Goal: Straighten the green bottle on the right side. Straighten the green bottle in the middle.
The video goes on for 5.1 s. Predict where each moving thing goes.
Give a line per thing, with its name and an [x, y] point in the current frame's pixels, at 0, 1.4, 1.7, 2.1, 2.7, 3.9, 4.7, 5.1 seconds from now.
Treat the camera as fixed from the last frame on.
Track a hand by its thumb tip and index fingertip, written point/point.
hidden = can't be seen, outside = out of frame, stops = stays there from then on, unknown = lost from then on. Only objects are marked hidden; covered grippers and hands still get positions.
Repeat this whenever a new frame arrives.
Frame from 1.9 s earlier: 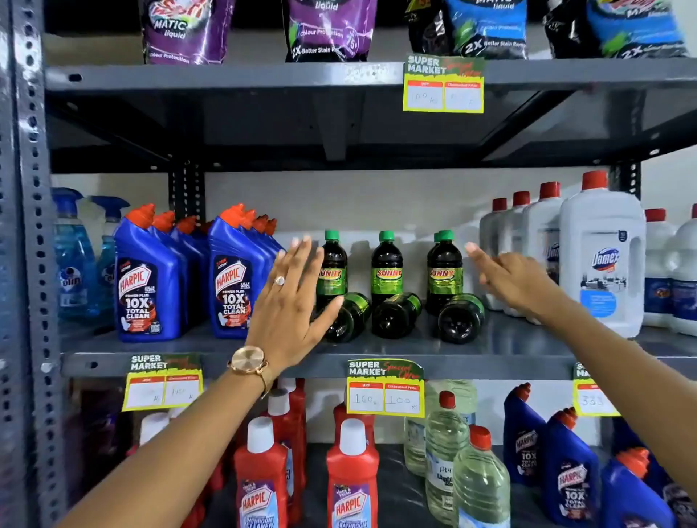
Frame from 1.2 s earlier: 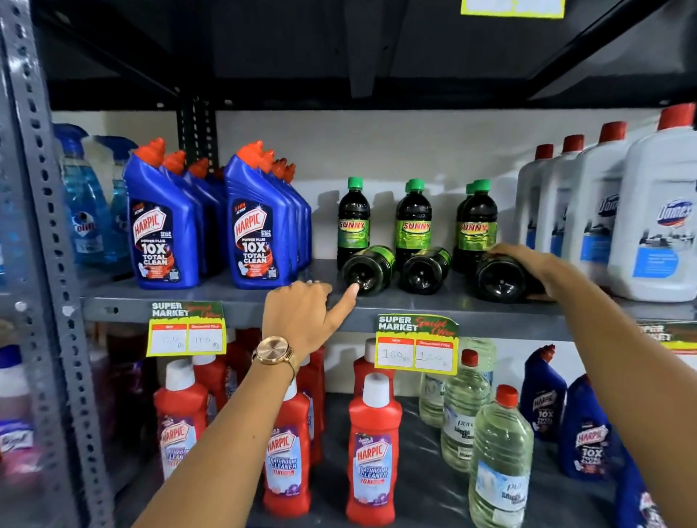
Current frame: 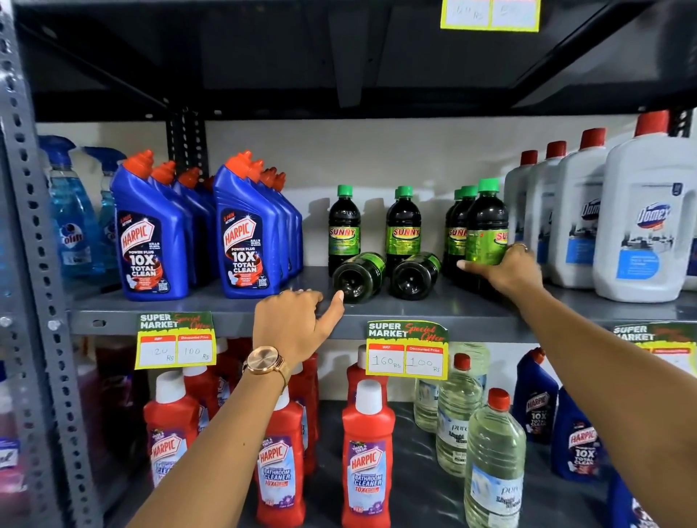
dark green Sunny bottle: [415, 277] [415, 277] [415, 277] [412, 277] [420, 237] [416, 236] stops
left hand: [340, 292]/[316, 311] [341, 293]/[318, 312] [341, 292]/[316, 315] [341, 293]/[314, 316] [341, 293]/[316, 314] [341, 292]/[317, 312] [340, 293]/[315, 313] [329, 298]/[320, 291]
right hand: [457, 262]/[506, 257] [455, 271]/[489, 260] [458, 253]/[514, 241] [398, 251]/[434, 269] [401, 251]/[432, 262] [386, 257]/[428, 254] [396, 269]/[423, 262] [388, 224]/[407, 259]

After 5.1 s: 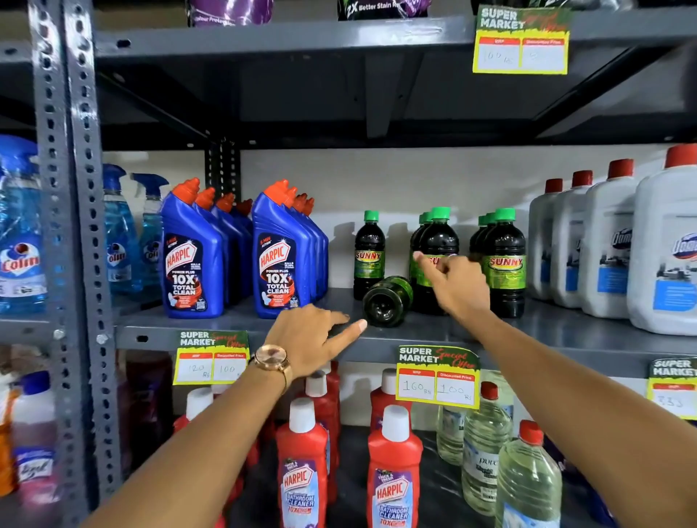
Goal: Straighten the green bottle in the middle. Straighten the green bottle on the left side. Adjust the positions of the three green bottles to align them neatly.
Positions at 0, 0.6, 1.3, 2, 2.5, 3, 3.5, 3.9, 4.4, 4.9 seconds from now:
dark green Sunny bottle: [388, 300] [389, 301] [379, 261] stops
left hand: [362, 322]/[350, 313] [357, 321]/[331, 333] [358, 320]/[332, 329] [358, 318]/[335, 328] [357, 318]/[333, 334] [357, 318]/[333, 331] [357, 319]/[334, 328] [391, 308]/[349, 272] [389, 303]/[358, 285] [389, 305]/[357, 285]
right hand: [418, 250]/[436, 284] [384, 270]/[396, 294] [358, 273]/[393, 267] [352, 289]/[397, 273] [357, 290]/[388, 279] [355, 290]/[382, 276] [357, 291]/[384, 288] [429, 304]/[452, 300] [419, 300]/[444, 289] [416, 298]/[442, 291]

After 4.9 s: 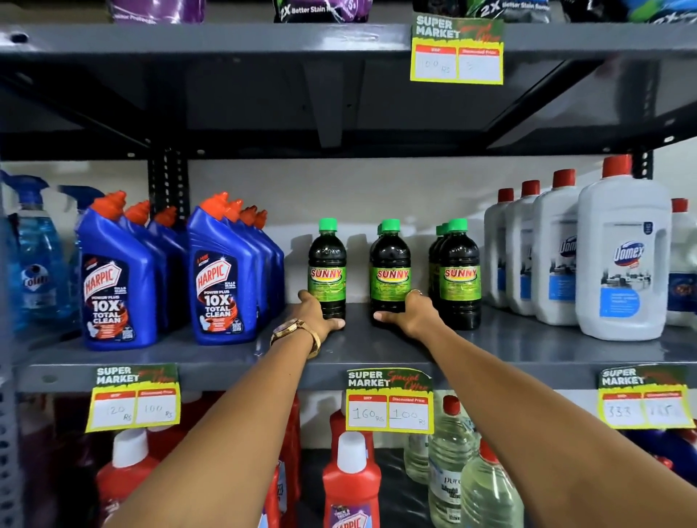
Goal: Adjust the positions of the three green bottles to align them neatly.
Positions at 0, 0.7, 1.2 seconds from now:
left hand: [343, 322]/[311, 302] [344, 325]/[296, 284] [343, 325]/[297, 286]
right hand: [372, 314]/[399, 304] [430, 284]/[487, 258] [445, 319]/[471, 305]

